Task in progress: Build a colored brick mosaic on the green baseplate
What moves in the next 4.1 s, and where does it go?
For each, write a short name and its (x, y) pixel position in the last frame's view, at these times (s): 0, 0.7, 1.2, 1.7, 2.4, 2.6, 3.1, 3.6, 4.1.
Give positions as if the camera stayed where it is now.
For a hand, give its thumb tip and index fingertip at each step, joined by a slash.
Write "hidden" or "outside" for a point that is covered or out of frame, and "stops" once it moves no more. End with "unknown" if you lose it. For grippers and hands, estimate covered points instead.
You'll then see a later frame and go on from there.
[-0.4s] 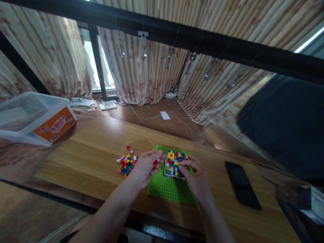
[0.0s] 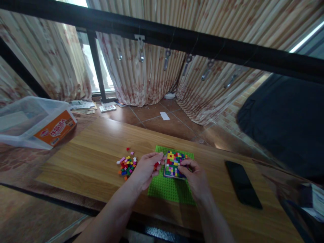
handful of small colored bricks: (157, 165) (163, 171) (163, 174) (164, 172) (156, 164) (157, 165) (157, 164) (158, 164) (163, 167)
left hand: (166, 154)/(164, 160) (176, 161)/(171, 167) (178, 163)/(171, 168) (177, 163)/(173, 166) (168, 153)/(165, 157) (169, 155)/(166, 158) (169, 155)/(166, 158) (167, 150)/(168, 159) (170, 154)/(169, 161)
right hand: (179, 166)/(180, 166) (181, 164)/(177, 160) (174, 166)/(170, 161) (176, 164)/(173, 162) (180, 165)/(178, 165) (178, 166)/(175, 167) (178, 166)/(177, 165) (178, 165)/(177, 166) (163, 170)/(161, 167)

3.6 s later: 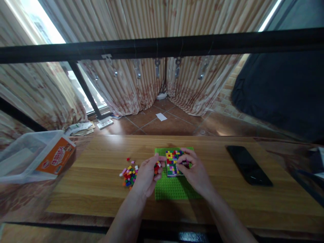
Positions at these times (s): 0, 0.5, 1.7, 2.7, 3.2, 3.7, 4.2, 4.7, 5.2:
handful of small colored bricks: (157, 167) (162, 169) (166, 177) hidden hidden hidden hidden (158, 169) (162, 171)
left hand: (162, 152)/(166, 160) (166, 155)/(168, 162) (175, 164)/(174, 172) (166, 155)/(165, 165) (166, 160)/(165, 168) (168, 161)/(166, 170) (168, 161)/(167, 170) (161, 151)/(168, 165) (162, 152)/(169, 166)
right hand: (178, 164)/(177, 165) (162, 172)/(160, 169) (175, 161)/(170, 167) (177, 163)/(175, 159) (173, 167)/(173, 163) (177, 166)/(175, 164) (177, 165)/(174, 165) (178, 164)/(175, 165) (168, 170)/(163, 163)

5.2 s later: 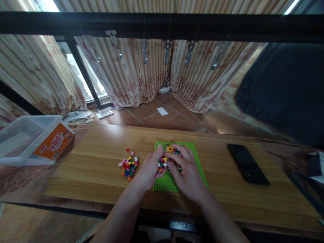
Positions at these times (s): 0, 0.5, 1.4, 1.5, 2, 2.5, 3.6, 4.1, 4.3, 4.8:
handful of small colored bricks: (163, 163) (161, 164) (163, 170) (163, 171) (155, 160) (156, 161) (158, 162) (160, 166) (161, 167) (155, 161)
small yellow brick: (165, 159) (169, 157) (173, 157) (173, 157) (184, 152) (169, 159) (172, 161) hidden hidden hidden
small white brick: hidden hidden hidden hidden (160, 153) (160, 153) (162, 154) (167, 156) (169, 156) (175, 156)
left hand: (164, 145)/(170, 159) (169, 151)/(169, 159) (174, 157)/(173, 163) (174, 157)/(173, 163) (161, 151)/(160, 155) (161, 150)/(161, 154) (165, 151)/(162, 156) (170, 152)/(167, 161) (171, 152)/(168, 163) (163, 148)/(165, 157)
right hand: (169, 163)/(164, 156) (172, 159)/(169, 158) (172, 160)/(170, 159) (173, 160)/(171, 159) (185, 154)/(183, 150) (172, 158)/(170, 158) (175, 156)/(174, 156) (169, 159)/(167, 155) (171, 158)/(167, 155) (176, 157)/(174, 158)

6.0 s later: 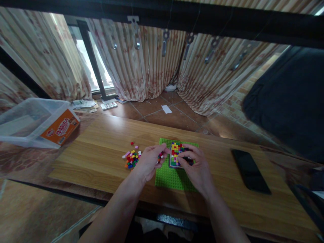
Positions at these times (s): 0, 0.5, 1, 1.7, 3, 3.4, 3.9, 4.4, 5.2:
handful of small colored bricks: (160, 157) (161, 157) (166, 164) (165, 164) hidden hidden hidden hidden hidden
small magenta brick: hidden hidden (169, 156) (178, 156) (174, 158) stops
left hand: (170, 145)/(170, 154) (166, 140)/(172, 152) (172, 141)/(174, 158) (180, 155)/(176, 159) (171, 148)/(166, 153) stops
right hand: (179, 157)/(178, 158) (179, 156)/(177, 158) (171, 160)/(168, 151) (179, 156)/(178, 155) (176, 159)/(174, 158) (175, 158)/(175, 159) (176, 158)/(175, 159) stops

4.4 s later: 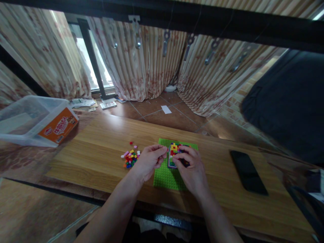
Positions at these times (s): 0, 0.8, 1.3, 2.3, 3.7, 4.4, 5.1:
right hand: (175, 157)/(173, 159) (176, 157)/(174, 158) (177, 156)/(175, 158) (176, 157)/(175, 156) (185, 160)/(183, 159) (181, 161)/(178, 158) (183, 156)/(184, 157)

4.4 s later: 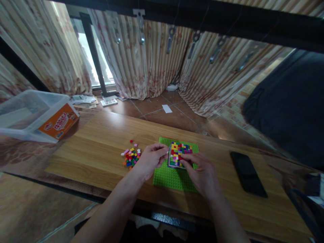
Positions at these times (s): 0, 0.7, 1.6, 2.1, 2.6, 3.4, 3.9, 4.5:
left hand: (171, 150)/(168, 153) (172, 149)/(169, 153) (174, 151)/(171, 156) (173, 152)/(172, 156) (176, 154)/(176, 154) (170, 154)/(172, 159) stops
right hand: (182, 160)/(179, 158) (184, 156)/(184, 157) (183, 157)/(183, 156) (184, 156)/(183, 157) (174, 156)/(172, 156) (174, 155)/(173, 157) (175, 155)/(172, 155) (174, 156)/(173, 158)

